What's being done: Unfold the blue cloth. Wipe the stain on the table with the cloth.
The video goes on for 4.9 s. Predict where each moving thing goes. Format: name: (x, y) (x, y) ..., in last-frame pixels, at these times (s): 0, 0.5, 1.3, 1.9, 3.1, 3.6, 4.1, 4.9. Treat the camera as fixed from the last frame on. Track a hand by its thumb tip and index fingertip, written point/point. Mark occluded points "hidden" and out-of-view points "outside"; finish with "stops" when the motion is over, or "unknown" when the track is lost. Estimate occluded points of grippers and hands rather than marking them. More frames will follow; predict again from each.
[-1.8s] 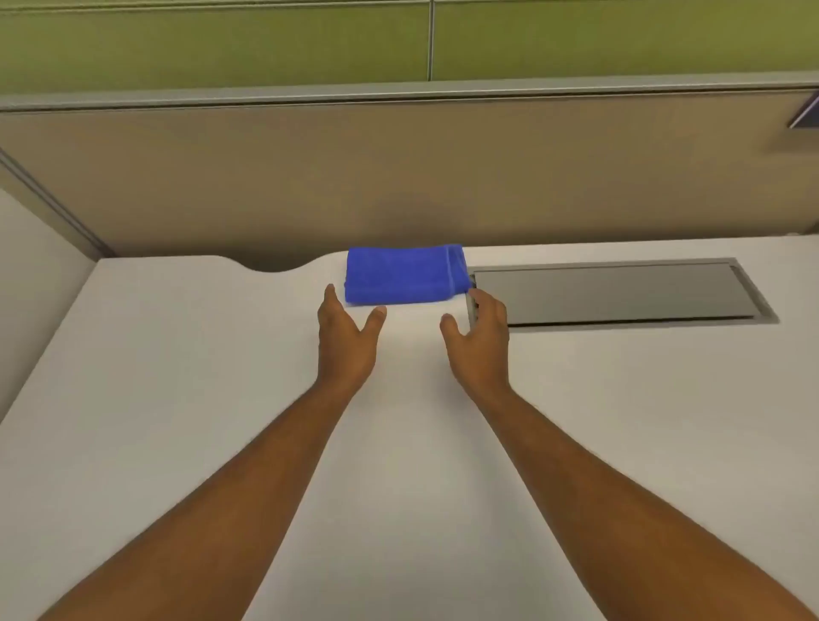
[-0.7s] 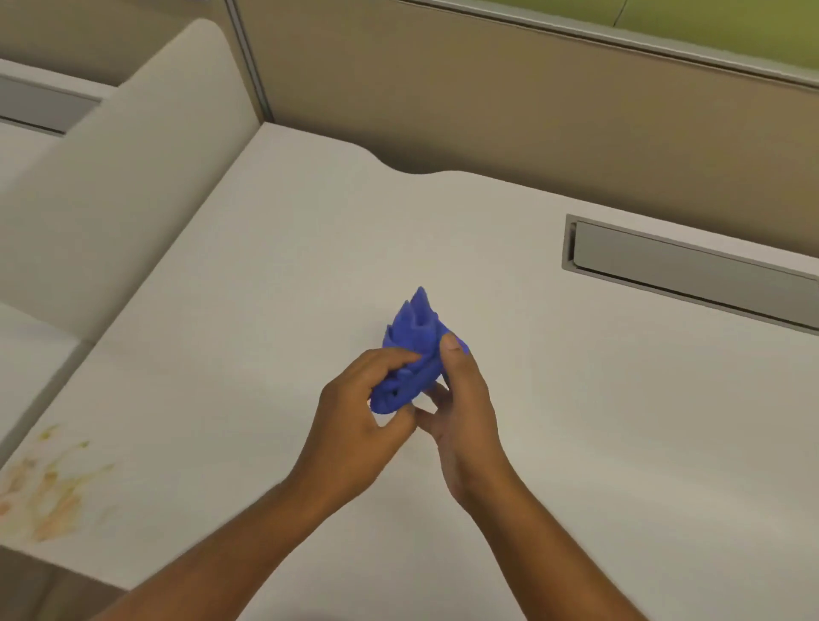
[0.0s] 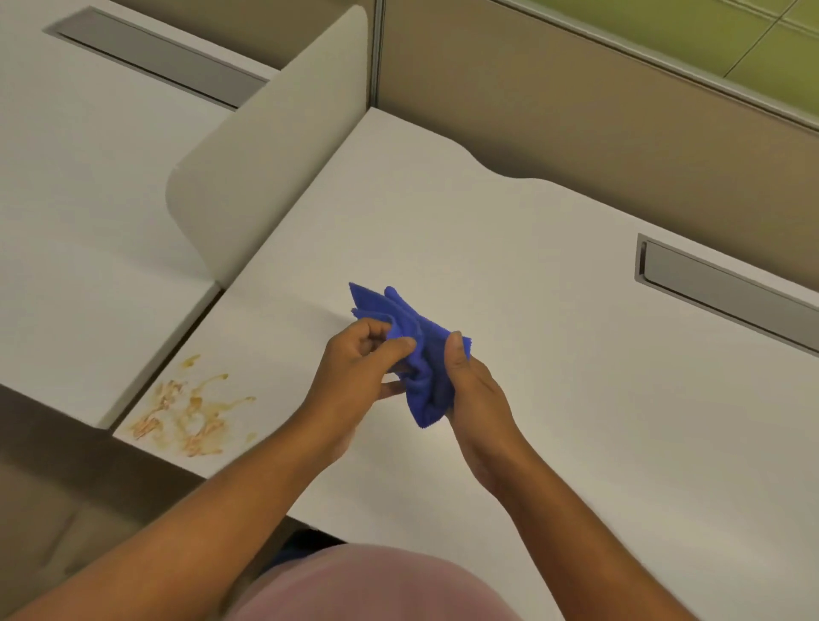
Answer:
blue cloth: (416, 348) (393, 311) (307, 392) (273, 376) (194, 406) (251, 382) (261, 437) (204, 420)
left hand: (404, 342)/(408, 344) (333, 375)/(326, 361) (332, 483)/(335, 474) (284, 479)/(236, 502) (319, 452)/(230, 495) (413, 513)/(408, 489) (407, 513)/(404, 493) (414, 530)/(403, 497)
right hand: (452, 328)/(404, 317) (478, 283)/(432, 272) (259, 347)/(272, 348) (214, 418)/(226, 337) (159, 436)/(124, 408) (229, 404)/(182, 393) (226, 474)/(178, 451) (147, 446)/(128, 409)

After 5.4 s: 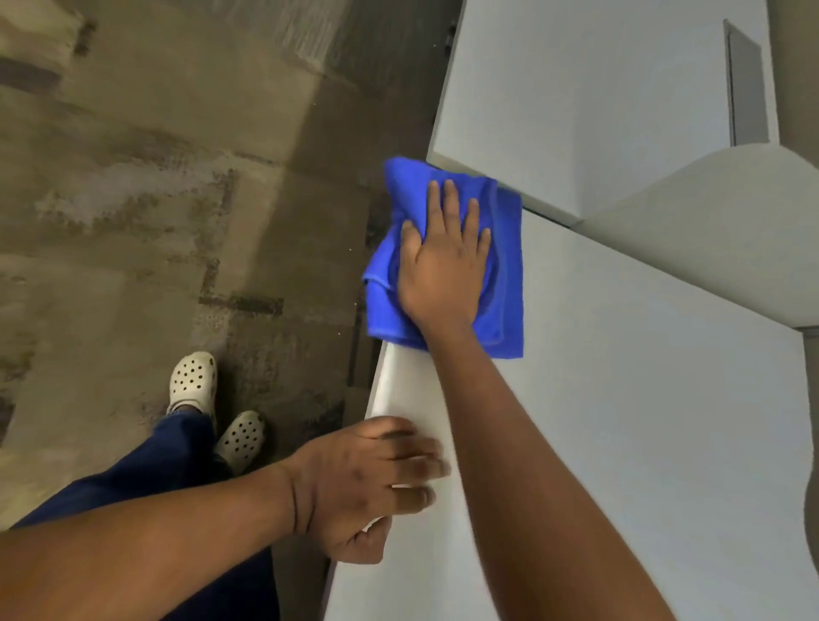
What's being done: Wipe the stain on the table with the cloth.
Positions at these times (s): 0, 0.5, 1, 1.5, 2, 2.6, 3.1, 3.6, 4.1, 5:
blue cloth: (445, 261) (461, 350) (430, 281) (528, 271) (457, 376) (572, 280) (451, 303) (471, 357) (455, 222) (447, 233)
left hand: (378, 522)/(414, 497) (380, 557)/(406, 518) (372, 570)/(419, 530) (375, 562)/(419, 526) (380, 573)/(418, 528) (375, 566)/(420, 527) (373, 564)/(421, 526) (379, 566)/(418, 529) (408, 457)/(373, 377) (398, 404)/(365, 353)
right hand: (408, 224)/(436, 185) (417, 321)/(443, 274) (389, 257)/(405, 210) (496, 238)/(532, 218) (409, 356)/(429, 303) (550, 252)/(575, 231) (408, 281)/(426, 234) (418, 330)/(449, 279) (424, 165)/(439, 186) (415, 199)/(425, 163)

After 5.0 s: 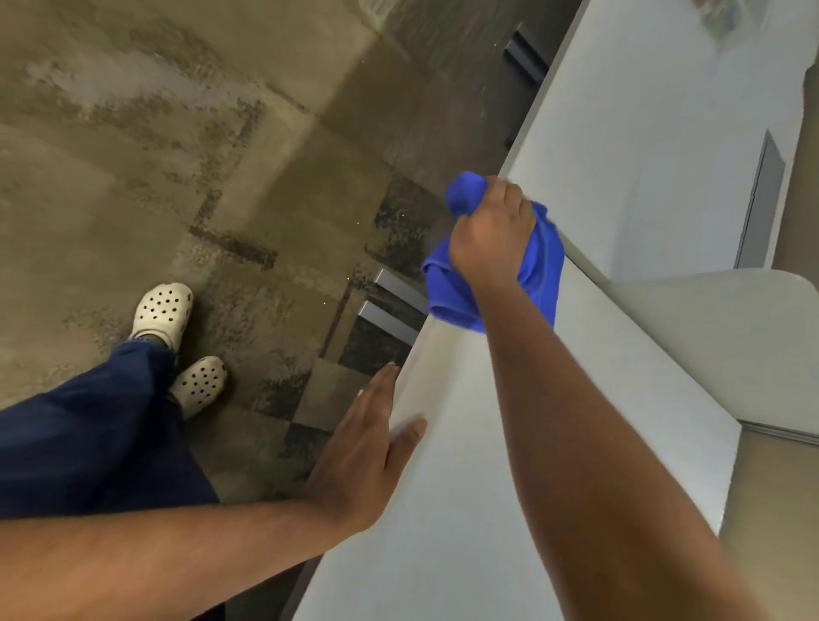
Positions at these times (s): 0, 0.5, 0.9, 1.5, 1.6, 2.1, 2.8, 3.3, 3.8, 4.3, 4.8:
blue cloth: (494, 259) (475, 297) (491, 256) (481, 276) (485, 251) (473, 291) (461, 305) (478, 244) (480, 329) (506, 260) (496, 291)
left hand: (424, 418)/(394, 355) (421, 418)/(384, 370) (422, 412)/(400, 384) (424, 419)/(400, 427) (426, 420)/(403, 416) (420, 418)/(393, 431) (418, 417)/(387, 437) (431, 420)/(406, 412) (417, 417)/(397, 419) (419, 416)/(395, 393) (426, 417)/(397, 398)
right hand: (477, 218)/(494, 185) (424, 290)/(437, 295) (446, 228)/(473, 238) (427, 261)/(452, 270) (449, 209)/(469, 230) (443, 278)/(444, 251) (417, 298)/(422, 289) (450, 200)/(446, 210) (429, 303)/(492, 258) (484, 234)/(491, 199) (461, 253)/(505, 225)

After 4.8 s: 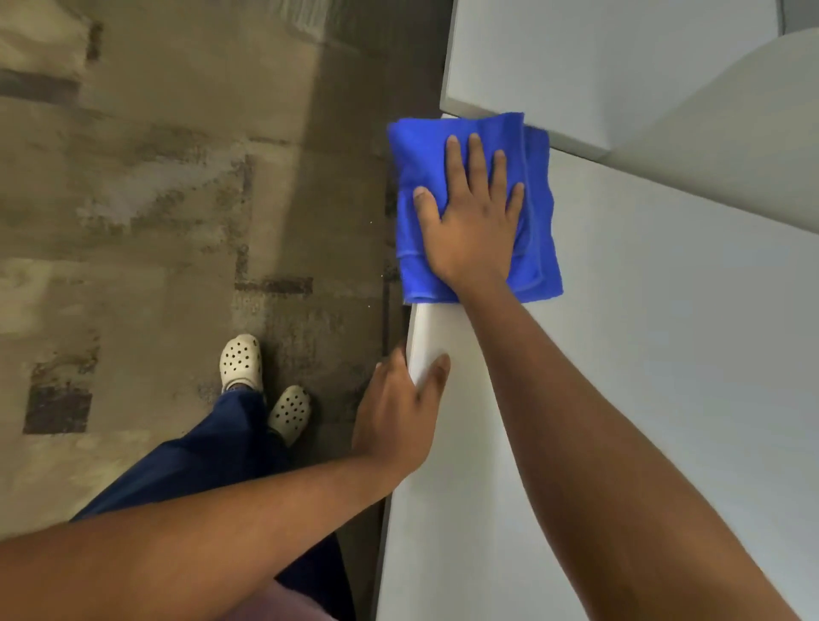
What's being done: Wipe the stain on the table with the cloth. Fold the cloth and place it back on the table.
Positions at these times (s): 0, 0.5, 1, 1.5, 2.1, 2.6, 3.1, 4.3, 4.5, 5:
blue cloth: (476, 210) (468, 343) (512, 189) (499, 253) (476, 351) (466, 342) (670, 107) (564, 244) (572, 234) (569, 243)
left hand: (444, 351)/(422, 348) (480, 450)/(420, 367) (483, 460)/(424, 372) (481, 461)/(415, 381) (394, 286)/(374, 246) (415, 243)/(419, 228) (599, 36)/outside (556, 164)/(572, 145) (548, 153)/(567, 132) (579, 192)/(540, 236)
right hand: (423, 187)/(458, 142) (408, 326)/(447, 270) (471, 172)/(487, 130) (452, 231)/(493, 192) (445, 305)/(468, 273) (510, 270)/(532, 259) (743, 175)/(782, 164) (623, 286)/(642, 302) (564, 279)/(590, 258) (550, 300)/(568, 269)

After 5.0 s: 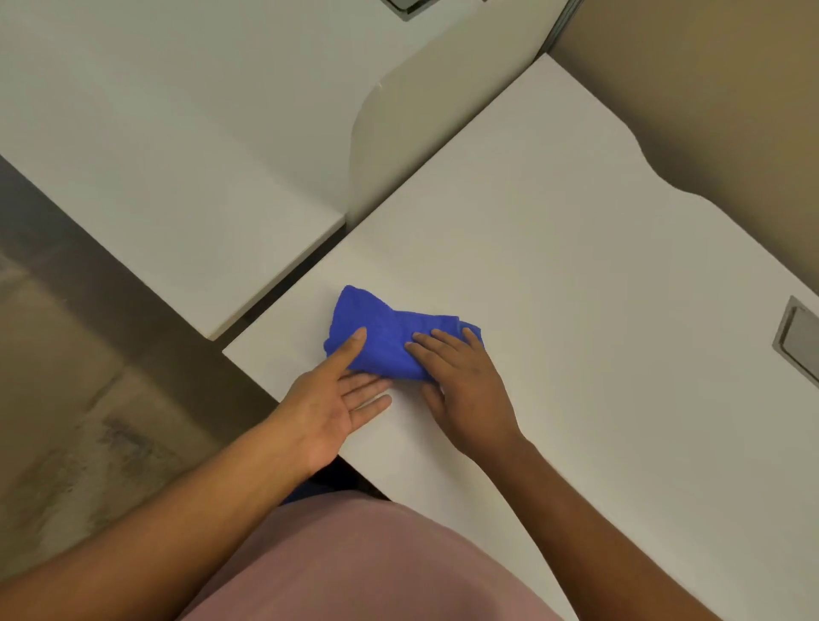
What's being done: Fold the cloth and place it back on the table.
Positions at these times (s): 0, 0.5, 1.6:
blue cloth: (398, 339) (563, 364) (767, 259)
left hand: (369, 335)/(378, 350) (552, 350)/(546, 337) (755, 233)/(728, 224)
right hand: (429, 378)/(415, 345) (602, 444)/(533, 460) (800, 275)/(818, 282)

